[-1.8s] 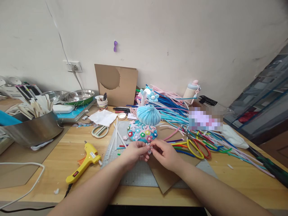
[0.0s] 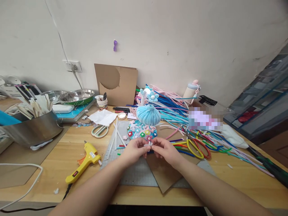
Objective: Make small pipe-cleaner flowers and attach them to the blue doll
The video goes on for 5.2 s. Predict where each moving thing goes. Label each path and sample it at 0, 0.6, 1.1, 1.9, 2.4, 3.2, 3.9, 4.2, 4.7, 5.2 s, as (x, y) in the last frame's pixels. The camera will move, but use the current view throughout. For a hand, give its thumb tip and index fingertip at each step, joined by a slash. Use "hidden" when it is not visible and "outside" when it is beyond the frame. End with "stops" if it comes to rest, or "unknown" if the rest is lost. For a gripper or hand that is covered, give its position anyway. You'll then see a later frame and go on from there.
left hand: (154, 147)/(148, 148) (150, 142)/(148, 146) (151, 145)/(149, 147) stops
right hand: (152, 146)/(153, 146) (152, 147)/(151, 148) (153, 148)/(150, 149) (152, 150)/(151, 152) (150, 144)/(152, 147) (152, 150)/(150, 152) (153, 149)/(149, 149) (153, 150)/(148, 150) (153, 149)/(148, 150) (151, 145)/(154, 147)

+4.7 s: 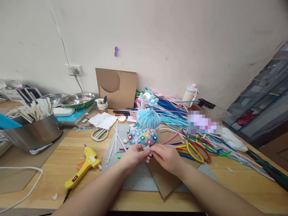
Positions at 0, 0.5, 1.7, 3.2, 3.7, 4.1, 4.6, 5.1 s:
right hand: (153, 153)/(148, 154) (151, 148)/(155, 151) (150, 151)/(152, 155) (149, 150)/(151, 152) (152, 153)/(152, 157) (150, 150)/(154, 153) (149, 149)/(151, 153) (150, 151)/(151, 155)

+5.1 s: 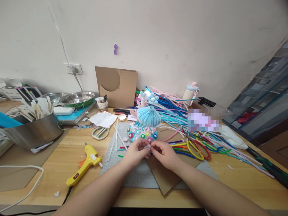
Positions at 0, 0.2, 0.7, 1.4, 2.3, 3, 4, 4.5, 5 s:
small white pipe-cleaner flower: (149, 148) (149, 149) (150, 151) (149, 151) (150, 149) (149, 143) (147, 141) (144, 140) (144, 141)
left hand: (153, 149)/(149, 147) (153, 148)/(148, 148) (155, 150)/(149, 149) (150, 152)/(149, 153) (152, 149)/(149, 151) (150, 145)/(146, 146) (147, 141)/(142, 143) stops
right hand: (150, 149)/(151, 153) (150, 150)/(150, 155) (151, 149)/(153, 153) (152, 152)/(153, 156) (151, 149)/(154, 154) (150, 146)/(149, 147) unknown

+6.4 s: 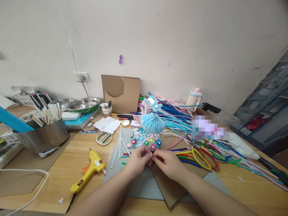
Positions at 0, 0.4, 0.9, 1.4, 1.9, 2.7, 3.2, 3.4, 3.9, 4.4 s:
right hand: (154, 157)/(154, 164) (153, 154)/(156, 158) (156, 148)/(157, 154) (153, 153)/(157, 159) (155, 155)/(157, 161) (155, 151)/(156, 158) (153, 155)/(154, 161) (153, 154)/(153, 158) (153, 153)/(155, 158) (154, 152)/(158, 157)

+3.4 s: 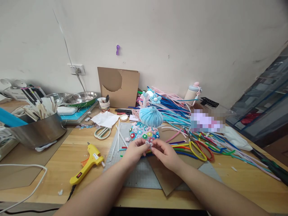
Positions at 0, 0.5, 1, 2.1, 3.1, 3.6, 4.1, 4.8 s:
right hand: (151, 147)/(151, 151) (151, 146)/(153, 151) (152, 145)/(156, 150) (153, 141)/(153, 145) (152, 143)/(152, 148) stops

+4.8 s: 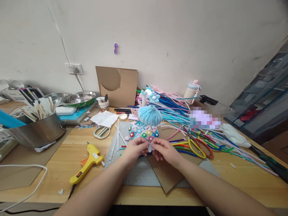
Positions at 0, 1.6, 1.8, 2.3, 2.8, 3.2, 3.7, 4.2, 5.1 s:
left hand: (151, 143)/(148, 145) (149, 143)/(144, 143) (149, 143)/(144, 143) (151, 144)/(148, 145) (155, 144)/(151, 147) (157, 148)/(153, 149) (156, 147)/(152, 149) (153, 148)/(156, 147) (154, 147)/(154, 149)

